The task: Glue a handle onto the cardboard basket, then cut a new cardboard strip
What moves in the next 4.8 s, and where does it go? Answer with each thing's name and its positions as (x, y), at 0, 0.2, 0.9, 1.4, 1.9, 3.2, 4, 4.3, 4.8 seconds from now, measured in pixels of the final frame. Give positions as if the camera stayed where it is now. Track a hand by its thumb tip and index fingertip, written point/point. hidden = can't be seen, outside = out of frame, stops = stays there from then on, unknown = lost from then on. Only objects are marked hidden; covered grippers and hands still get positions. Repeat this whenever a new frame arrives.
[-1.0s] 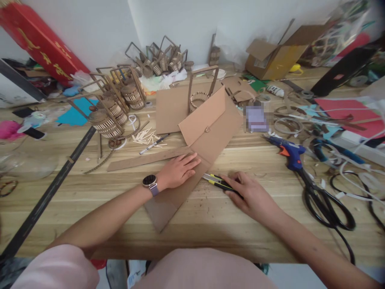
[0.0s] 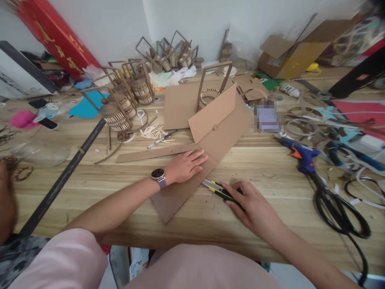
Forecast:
yellow and black utility knife: (221, 192) (220, 200) (198, 217) (187, 224) (226, 230) stops
thin cardboard strip: hidden hidden hidden hidden hidden (209, 202) (215, 146) (219, 142) (228, 141)
left hand: (202, 167)/(207, 158) (202, 167)/(207, 158) (202, 167)/(207, 157) (204, 171)/(207, 157) (207, 181)/(210, 153) (196, 175)/(201, 173) (204, 172)/(207, 182) (217, 162)/(219, 174) (231, 164)/(228, 171)
right hand: (230, 200)/(222, 186) (228, 205)/(219, 190) (211, 223)/(200, 208) (204, 226)/(191, 217) (232, 235)/(215, 212) (275, 188)/(243, 185) (231, 137)/(223, 125) (230, 166)/(225, 167) (220, 179)/(228, 185)

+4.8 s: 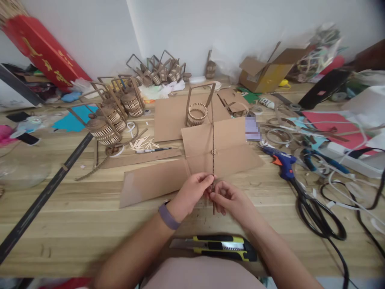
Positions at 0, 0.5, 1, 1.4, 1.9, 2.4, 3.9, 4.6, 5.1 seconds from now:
yellow and black utility knife: (218, 246) (218, 246) (219, 214) (215, 205) stops
left hand: (218, 175)/(216, 182) (220, 200)/(210, 191) (221, 200)/(215, 195) (222, 205)/(215, 199) (222, 209)/(214, 201) (221, 210)/(215, 202) (209, 216)/(214, 221) (211, 213)/(215, 219) (211, 221)/(216, 227)
right hand: (207, 191)/(217, 197) (217, 213)/(217, 205) (222, 220)/(219, 208) (219, 213)/(215, 220) (218, 213)/(220, 224) (216, 213)/(223, 225) (220, 214)/(221, 225) (225, 219)/(218, 216) (229, 218)/(224, 224)

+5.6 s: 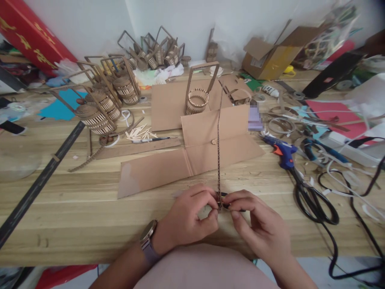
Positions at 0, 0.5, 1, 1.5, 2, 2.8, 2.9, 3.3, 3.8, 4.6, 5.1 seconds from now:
left hand: (214, 210)/(217, 215) (215, 207)/(216, 212) (216, 210)/(217, 216) (215, 213)/(217, 218) (218, 214)/(218, 218) (216, 202)/(215, 209) (215, 202)/(214, 208) (219, 200)/(219, 209) (219, 201)/(223, 209) (215, 202)/(220, 211) (215, 203)/(219, 213)
right hand: (233, 207)/(230, 213) (230, 209)/(226, 214) (237, 215)/(220, 218) (246, 229)/(221, 219) (235, 212)/(220, 221) (227, 203)/(222, 206) (226, 203)/(222, 206) (228, 202)/(226, 204) (229, 200)/(228, 208) stops

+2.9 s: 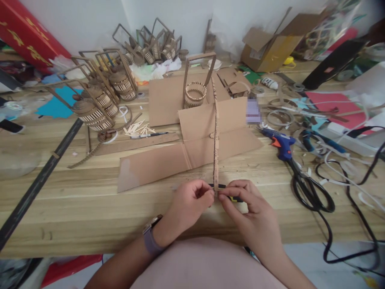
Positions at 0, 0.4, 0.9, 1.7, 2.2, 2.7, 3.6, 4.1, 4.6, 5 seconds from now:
left hand: (213, 193)/(212, 199) (216, 191)/(217, 200) (216, 192)/(221, 200) (213, 194)/(218, 202) (213, 194)/(217, 203) (214, 194)/(217, 202) (213, 194)/(215, 202) (211, 197)/(214, 202) (210, 195)/(217, 198) (210, 197)/(216, 204)
right hand: (224, 194)/(219, 196) (226, 193)/(224, 194) (227, 191)/(226, 198) (223, 191)/(223, 199) (224, 192)/(223, 200) (225, 191)/(225, 199) (222, 195)/(220, 199) (224, 194)/(222, 200) (218, 197)/(215, 189) (223, 199)/(212, 196)

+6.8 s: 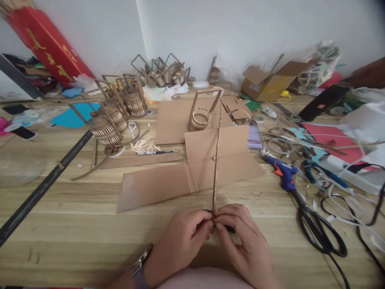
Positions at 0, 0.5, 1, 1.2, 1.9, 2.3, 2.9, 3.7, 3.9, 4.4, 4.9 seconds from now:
left hand: (210, 223)/(213, 235) (208, 219)/(214, 228) (209, 216)/(212, 230) (211, 217)/(214, 231) (211, 221)/(218, 234) (214, 223)/(219, 226) (213, 218)/(217, 228) (212, 217)/(216, 223) (210, 218)/(213, 221) (210, 221)/(214, 223) (212, 212)/(207, 221)
right hand: (220, 221)/(215, 226) (221, 216)/(217, 222) (214, 224)/(212, 219) (219, 223)/(213, 222) (226, 224)/(221, 224) (227, 225)/(224, 224) (228, 222)/(223, 228) (224, 220)/(220, 220) (216, 217)/(216, 224) (213, 217)/(217, 230) (223, 219)/(214, 213)

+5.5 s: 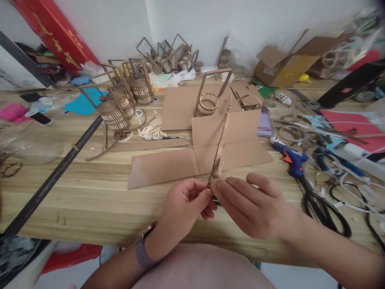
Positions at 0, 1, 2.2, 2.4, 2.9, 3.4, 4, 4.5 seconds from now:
left hand: (220, 188)/(211, 196) (219, 194)/(212, 199) (214, 195)/(215, 201) (212, 197)/(215, 205) (211, 192)/(214, 198) (209, 193)/(215, 200) (211, 193)/(216, 199) (212, 197)/(218, 203)
right hand: (225, 200)/(214, 197) (218, 183)/(218, 191) (223, 192)/(217, 193) (219, 186)/(218, 191) (220, 186)/(217, 193) (217, 185)/(217, 194) (221, 191)/(216, 189) (226, 188)/(223, 196)

